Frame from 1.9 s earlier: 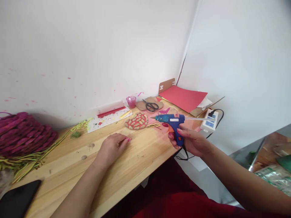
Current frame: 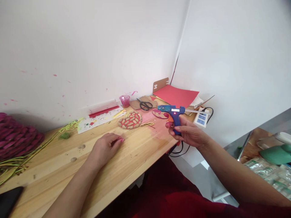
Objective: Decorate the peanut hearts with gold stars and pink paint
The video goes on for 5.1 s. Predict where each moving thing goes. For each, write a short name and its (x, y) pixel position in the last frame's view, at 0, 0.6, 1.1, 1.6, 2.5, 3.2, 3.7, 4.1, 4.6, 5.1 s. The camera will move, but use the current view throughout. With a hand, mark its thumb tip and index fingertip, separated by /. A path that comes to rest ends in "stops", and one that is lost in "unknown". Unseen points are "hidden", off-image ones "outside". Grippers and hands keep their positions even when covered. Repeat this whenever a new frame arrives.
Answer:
blue hot glue gun: (174, 112) (173, 111) (176, 109) (170, 110) (163, 113) (165, 115) (163, 114) (161, 115) (159, 115) (158, 115)
right hand: (174, 129)/(172, 120) (173, 124)/(172, 117) (180, 125)/(176, 116) (173, 118)/(169, 110) (174, 118)/(168, 111) (181, 119)/(172, 113) (167, 115)/(164, 113) (154, 114)/(151, 114) (152, 116)/(153, 118) (131, 120)/(139, 116)

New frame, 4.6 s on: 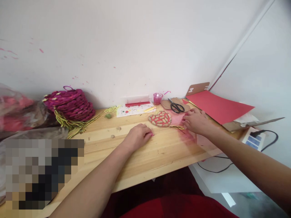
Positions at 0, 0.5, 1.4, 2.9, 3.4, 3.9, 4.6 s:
red peanut-covered heart with yellow tassel: (160, 119) (158, 120) (150, 114) (159, 105) (147, 128) (170, 104) hidden
left hand: (151, 134)/(151, 137) (154, 132)/(151, 136) (144, 121)/(146, 124) (139, 114)/(135, 106) (145, 123)/(145, 113) (139, 115)/(142, 115) (121, 109)/(121, 104)
right hand: (183, 120)/(183, 122) (159, 118)/(168, 116) (157, 106)/(158, 105) (158, 102)/(154, 101) (147, 119)/(145, 120) (170, 98)/(165, 105) unknown

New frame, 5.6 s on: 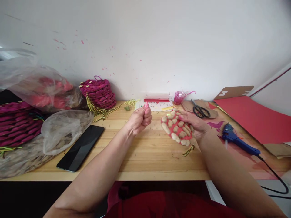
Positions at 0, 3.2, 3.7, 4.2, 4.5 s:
red peanut-covered heart with yellow tassel: (177, 128) hidden (193, 99) (185, 103) (180, 106)
left hand: (150, 99)/(145, 114) (148, 117)/(148, 116) (155, 102)/(152, 102) (159, 87)/(153, 91) (161, 95)/(155, 105)

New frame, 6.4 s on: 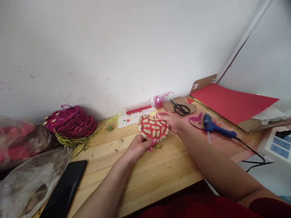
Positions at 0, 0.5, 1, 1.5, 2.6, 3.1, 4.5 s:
red peanut-covered heart with yellow tassel: (154, 127) (155, 129) (149, 123) (143, 120) (142, 120) (142, 119) (141, 118)
pink-stained white paintbrush: (166, 94) (166, 94) (166, 94) (163, 98) (160, 96) (159, 96) (164, 94)
left hand: (159, 140)/(155, 144) (159, 142)/(154, 145) (151, 132)/(149, 134) (149, 131)/(149, 133) (151, 131)/(150, 132) (147, 127)/(149, 132) (145, 125)/(146, 131)

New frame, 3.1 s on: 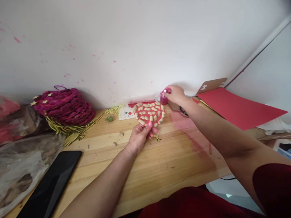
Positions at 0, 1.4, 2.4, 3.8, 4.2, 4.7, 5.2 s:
pink-stained white paintbrush: (165, 92) (170, 90) (152, 95) (153, 98) (152, 96) (152, 98) (153, 100)
right hand: (163, 93)/(163, 93) (171, 88)/(170, 89) (157, 91)/(155, 91) (156, 95)/(155, 96) (154, 96)/(153, 97) (155, 98)/(153, 99) (156, 100)/(154, 100)

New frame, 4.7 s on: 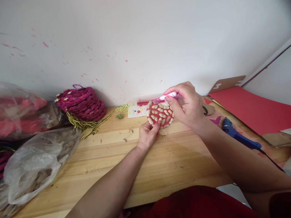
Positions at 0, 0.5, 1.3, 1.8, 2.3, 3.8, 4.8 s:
pink-stained white paintbrush: (164, 97) (165, 99) (165, 99) (167, 98) (168, 97) (166, 98) (170, 95)
right hand: (167, 96)/(164, 97) (168, 98)/(165, 99) (167, 99)/(166, 99) (170, 97)/(168, 98) (171, 95)/(170, 96) (168, 96)/(167, 97) (171, 91)/(170, 92)

